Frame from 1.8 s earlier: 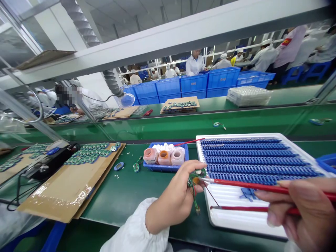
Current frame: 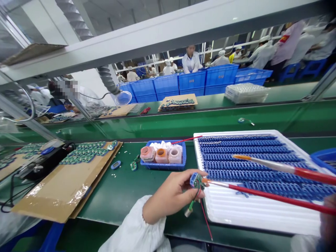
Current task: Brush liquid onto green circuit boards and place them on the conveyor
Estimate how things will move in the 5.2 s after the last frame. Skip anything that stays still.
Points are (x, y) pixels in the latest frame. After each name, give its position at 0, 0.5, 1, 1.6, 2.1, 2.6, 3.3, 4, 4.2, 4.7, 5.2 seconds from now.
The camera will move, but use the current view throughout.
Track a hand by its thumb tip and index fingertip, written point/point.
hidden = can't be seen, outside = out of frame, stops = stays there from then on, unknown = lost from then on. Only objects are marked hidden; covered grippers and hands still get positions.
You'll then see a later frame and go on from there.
green circuit board in blue casing with wires: (196, 182) (197, 185) (163, 183) (143, 176) (143, 174) (143, 174) (144, 174) (141, 172) stops
pair of red-handled brushes: hidden hidden hidden (169, 122) (164, 129) (163, 129) (158, 123) (169, 122) (168, 123) (165, 122) (170, 120)
left hand: (201, 193)/(208, 177) (203, 197)/(211, 191) (169, 191)/(175, 182) (144, 178)/(152, 175) (144, 174)/(152, 173) unknown

